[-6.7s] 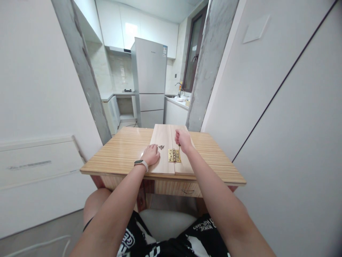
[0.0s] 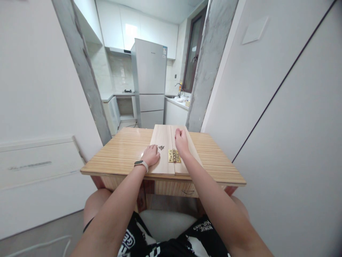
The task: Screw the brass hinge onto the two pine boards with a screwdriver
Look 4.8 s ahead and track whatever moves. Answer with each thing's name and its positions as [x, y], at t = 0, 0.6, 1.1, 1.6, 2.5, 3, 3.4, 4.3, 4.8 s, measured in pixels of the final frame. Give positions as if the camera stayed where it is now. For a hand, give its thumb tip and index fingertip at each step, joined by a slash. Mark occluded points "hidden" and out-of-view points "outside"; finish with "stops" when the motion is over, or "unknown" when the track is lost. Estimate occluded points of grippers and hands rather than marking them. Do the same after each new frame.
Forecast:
right hand: [177, 129]/[177, 134] [175, 136]/[180, 136] [172, 138]/[180, 139] [179, 142]/[181, 142] [181, 146]/[180, 144] [180, 142]/[186, 145] [181, 146]/[181, 145] [177, 144]/[182, 142] [182, 144]/[181, 143]

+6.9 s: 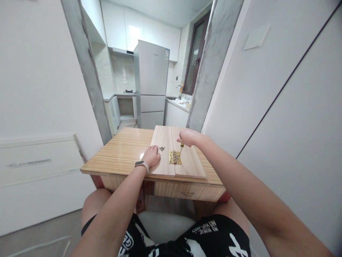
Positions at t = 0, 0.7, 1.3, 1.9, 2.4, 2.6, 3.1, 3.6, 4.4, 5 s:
yellow and black screwdriver: [182, 145] [183, 145] [183, 145] [182, 145] [182, 147] [183, 146] [181, 142] [183, 144] [194, 144] [186, 152]
right hand: [178, 141]/[184, 144] [178, 141]/[184, 143] [178, 141]/[185, 141] [175, 140]/[183, 141] [177, 144]/[182, 142] [178, 140]/[184, 140] [176, 146]/[180, 142] [184, 144]/[181, 145] [196, 142]/[195, 143] [180, 154]/[183, 156]

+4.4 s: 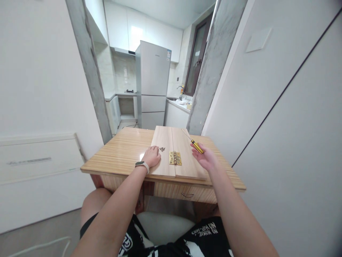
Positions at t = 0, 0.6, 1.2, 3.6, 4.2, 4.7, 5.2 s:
yellow and black screwdriver: [196, 145] [187, 153] [176, 147] [180, 147] [176, 150] [174, 151] hidden
right hand: [198, 143]/[197, 144] [181, 155]/[184, 157] [176, 152]/[175, 152] [184, 137]/[181, 144] [180, 136]/[179, 141] [174, 135]/[177, 141] unknown

